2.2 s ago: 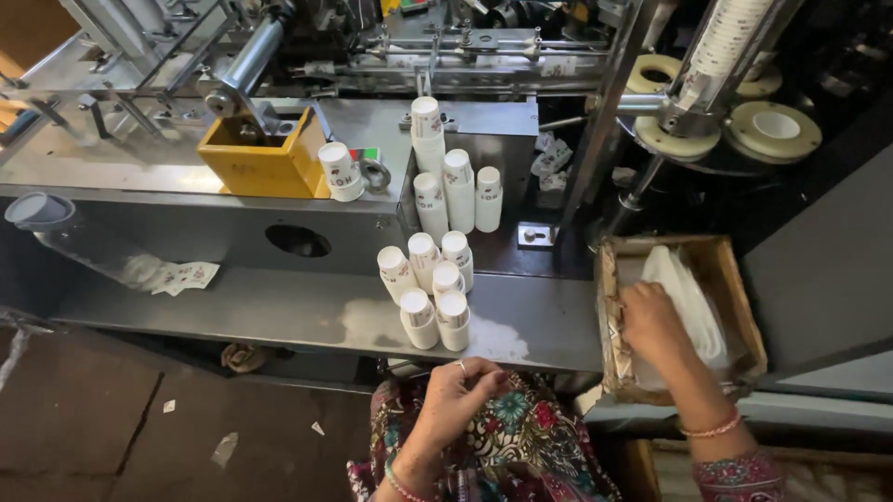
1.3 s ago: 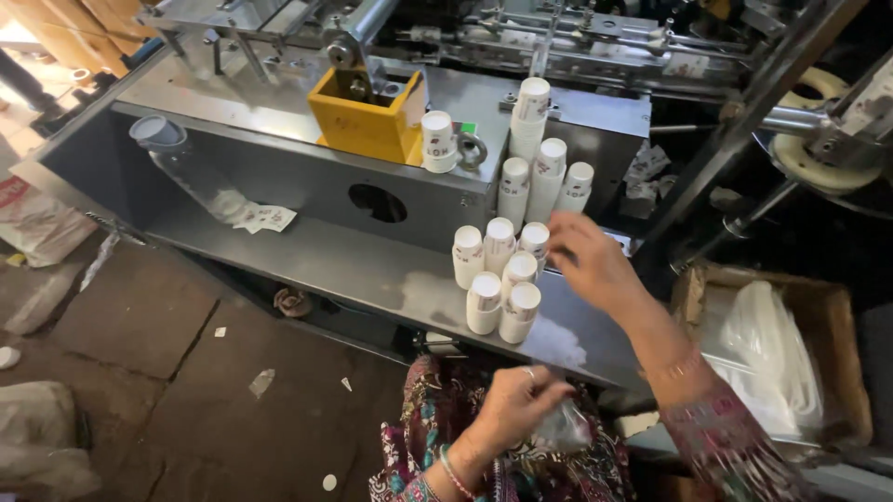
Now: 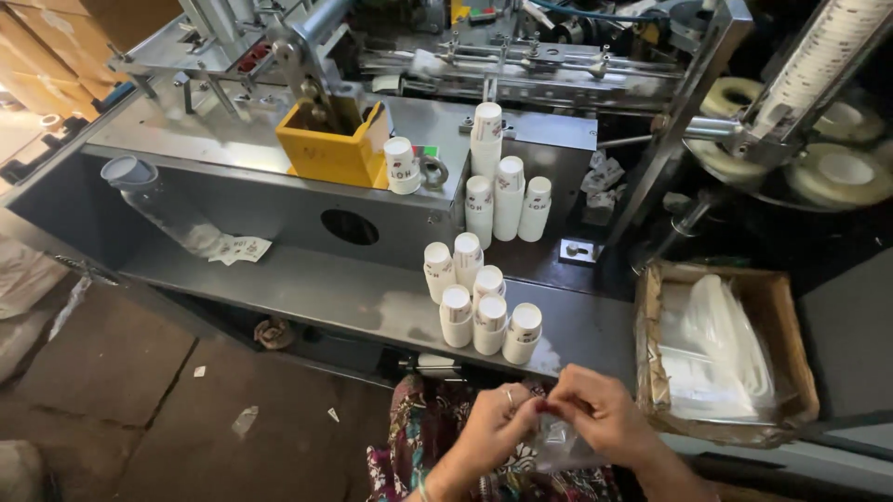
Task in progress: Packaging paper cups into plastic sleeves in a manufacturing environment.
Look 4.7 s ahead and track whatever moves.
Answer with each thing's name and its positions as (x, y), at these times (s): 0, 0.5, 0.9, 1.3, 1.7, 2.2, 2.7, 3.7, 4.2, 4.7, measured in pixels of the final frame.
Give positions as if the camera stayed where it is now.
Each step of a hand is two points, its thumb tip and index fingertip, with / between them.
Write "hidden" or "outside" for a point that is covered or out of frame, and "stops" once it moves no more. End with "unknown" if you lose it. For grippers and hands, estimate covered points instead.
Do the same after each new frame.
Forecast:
clear plastic sleeve: (561, 441) (575, 378) (534, 358) (557, 460) (559, 480) hidden hidden hidden hidden hidden
stack of white paper cups: (522, 333) (522, 333) (527, 376) (560, 469) (557, 486) hidden hidden hidden hidden hidden
stack of white paper cups: (488, 284) (488, 284) (488, 284) (488, 284) (488, 284) (488, 284) (488, 284) (479, 285) (525, 336) (513, 347)
left hand: (538, 407)/(529, 426) (516, 356)/(520, 356) (505, 378)/(506, 375) (534, 372)/(536, 365) (585, 450)/(580, 432) (563, 406)/(567, 409) (554, 395)/(556, 400) (530, 396)/(514, 406) (539, 397)/(540, 389) (539, 400)/(543, 386)
right hand: (551, 404)/(554, 408) (560, 327)/(557, 329) (538, 360)/(535, 343) (561, 409)/(542, 399) (582, 465)/(594, 445) (708, 391)/(701, 387) (692, 340)/(689, 331) (500, 293)/(492, 280) (561, 324)/(548, 300) (588, 301)/(583, 286)

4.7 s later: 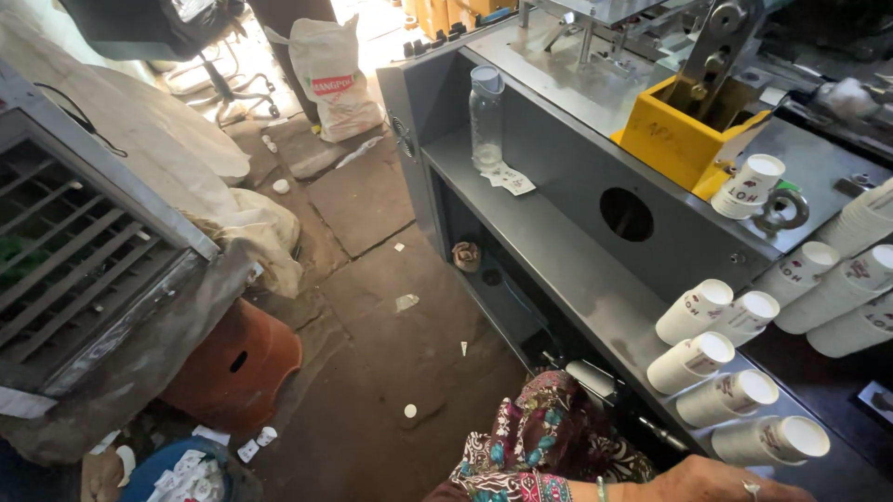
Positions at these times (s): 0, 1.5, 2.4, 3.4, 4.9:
clear plastic sleeve: hidden (737, 498) outside hidden hidden
stack of white paper cups: (766, 441) (721, 488) outside hidden hidden
stack of white paper cups: (834, 290) (834, 290) (834, 290) (834, 290) (794, 422)
left hand: outside (697, 446)/(698, 447) outside outside (738, 470)/(718, 467)
right hand: (854, 462)/(860, 442) (749, 463)/(755, 461) outside outside (835, 438)/(858, 400)

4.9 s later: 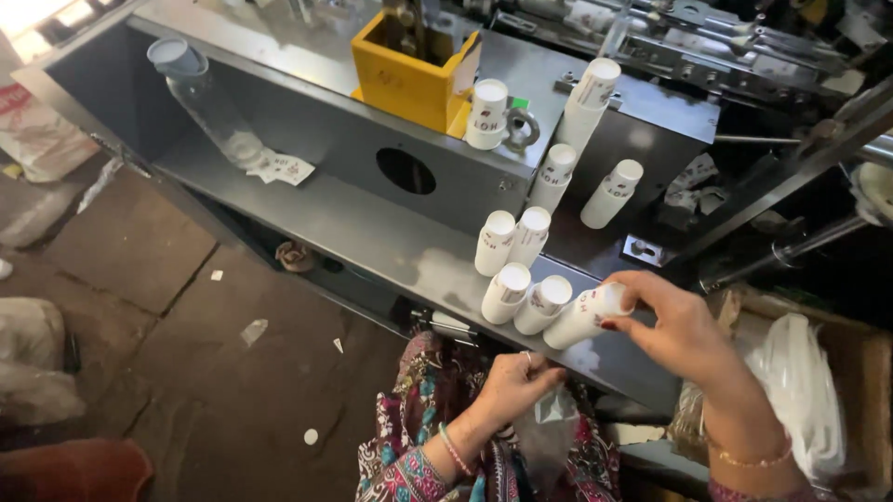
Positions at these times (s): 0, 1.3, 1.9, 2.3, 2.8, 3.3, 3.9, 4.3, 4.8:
clear plastic sleeve: (548, 430) (553, 427) (599, 453) (607, 447) (616, 360) (575, 417) (597, 473) outside hidden
stack of white paper cups: (586, 317) (574, 325) (574, 325) (574, 325) (574, 325) (575, 416) (597, 479) outside hidden
left hand: (563, 375)/(551, 377) (574, 380)/(552, 381) (587, 403)/(612, 379) (595, 420)/(587, 431) (554, 326)/(560, 333) (547, 355)/(549, 351) (623, 455)/(618, 427) (590, 392)/(595, 393) (574, 383)/(578, 386)
right hand: (609, 325)/(614, 287) (618, 308)/(649, 288) (608, 417)/(604, 392) (599, 418)/(601, 417) (613, 308)/(610, 309) (586, 345)/(585, 345) (638, 454)/(644, 446) outside (735, 367)/(730, 348)

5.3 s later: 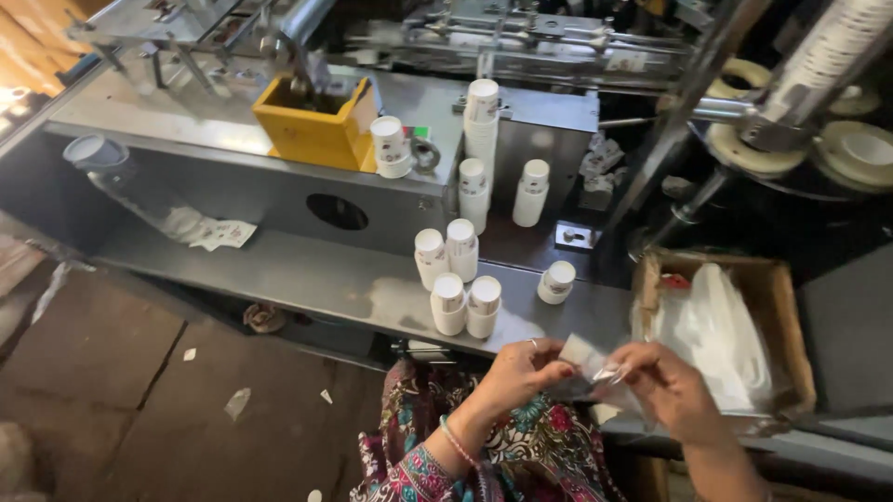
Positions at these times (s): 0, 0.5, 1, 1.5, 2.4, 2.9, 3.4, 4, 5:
clear plastic sleeve: (603, 376) (522, 429) (516, 431) (545, 426) (570, 356) (513, 361) (553, 437) (713, 447) hidden
stack of white paper cups: (462, 250) (462, 250) (509, 303) (505, 315) (505, 315) (518, 374) (554, 447) (712, 453) hidden
left hand: (568, 365)/(567, 355) (516, 374)/(511, 382) (506, 392)/(504, 392) (510, 388)/(527, 362) (505, 345)/(513, 347) (497, 378)/(495, 364) (537, 375)/(549, 374) (559, 383)/(560, 381) (566, 338)/(559, 339)
right hand: (632, 376)/(620, 374) (494, 279)/(495, 271) (516, 307)/(522, 286) (531, 399)/(512, 376) (552, 332)/(548, 332) (533, 354)/(529, 337) (563, 403)/(544, 397) (707, 463)/(717, 451) unknown

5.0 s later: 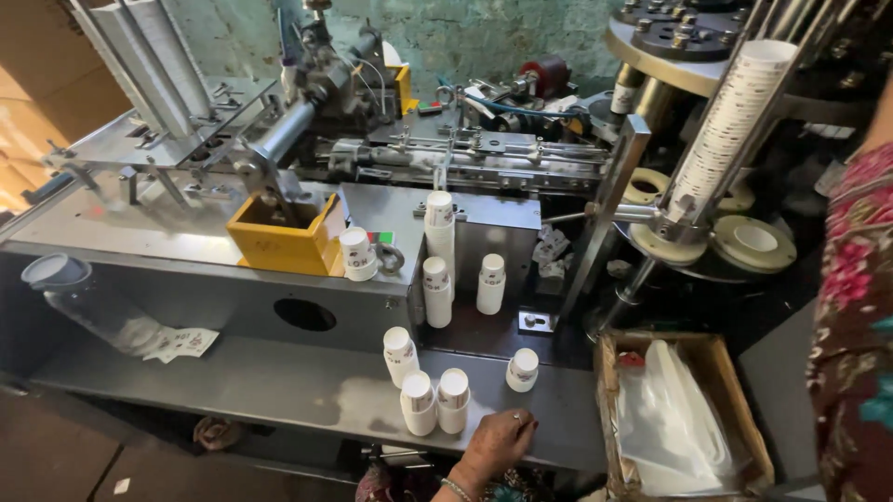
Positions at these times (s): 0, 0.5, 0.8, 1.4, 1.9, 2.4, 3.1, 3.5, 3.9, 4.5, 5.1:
long stack of white paper cups: (723, 135) (570, 336) (510, 416) (548, 383) (516, 389) (515, 377) (497, 377) (501, 369) (534, 349) (510, 383) (507, 383)
stack of white paper cups: (419, 403) (419, 403) (419, 403) (419, 403) (419, 403) (419, 403) (419, 403) (419, 403) (419, 403) (413, 402) (441, 413)
left hand: (534, 426)/(528, 428) (514, 413)/(514, 415) (382, 387)/(428, 372) (499, 469)/(479, 439) (482, 454)/(467, 433) (474, 426)/(479, 443) (448, 429)/(450, 432) (469, 419)/(478, 437) (475, 417)/(482, 442) (411, 428)/(397, 415) (441, 445)/(433, 408)

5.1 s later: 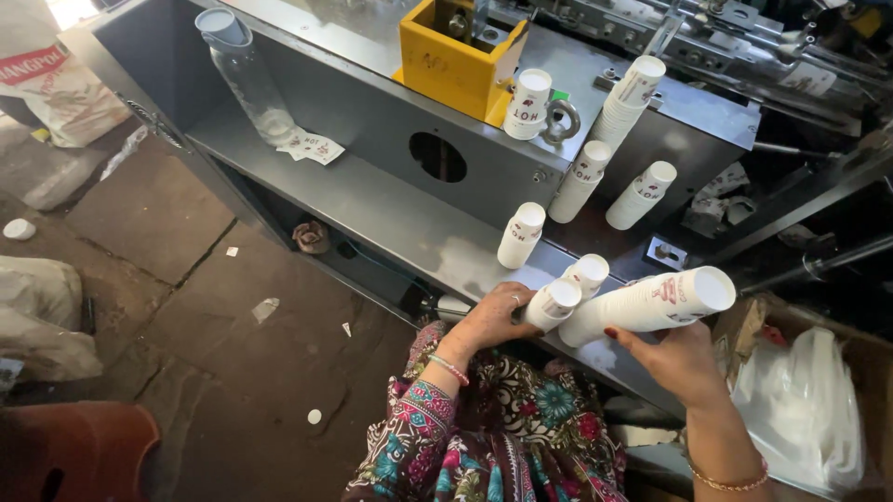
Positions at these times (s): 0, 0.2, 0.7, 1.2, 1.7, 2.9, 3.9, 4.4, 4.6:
short stack of white paper cups: (642, 293) (642, 293) (642, 293) (642, 293) (642, 293) (642, 293) (642, 307) (622, 340) (621, 337)
long stack of white paper cups: (646, 305) (635, 302) (638, 298) (637, 298) (661, 345) (593, 313) (597, 295) stops
left hand: (539, 331)/(541, 296) (534, 331)/(540, 297) (574, 341)/(564, 343) (585, 338)/(586, 360) (595, 336)/(588, 350) (566, 333)/(559, 341) (603, 346)/(582, 343) (620, 362)/(613, 324) (619, 356)/(610, 324)
right hand: (612, 331)/(626, 302) (603, 332)/(616, 309) (603, 332)/(615, 310) (599, 332)/(610, 309) (639, 379)/(650, 332) (592, 331)/(607, 291) (647, 323)/(651, 288) (664, 240)/(673, 225) (619, 195)/(644, 185)

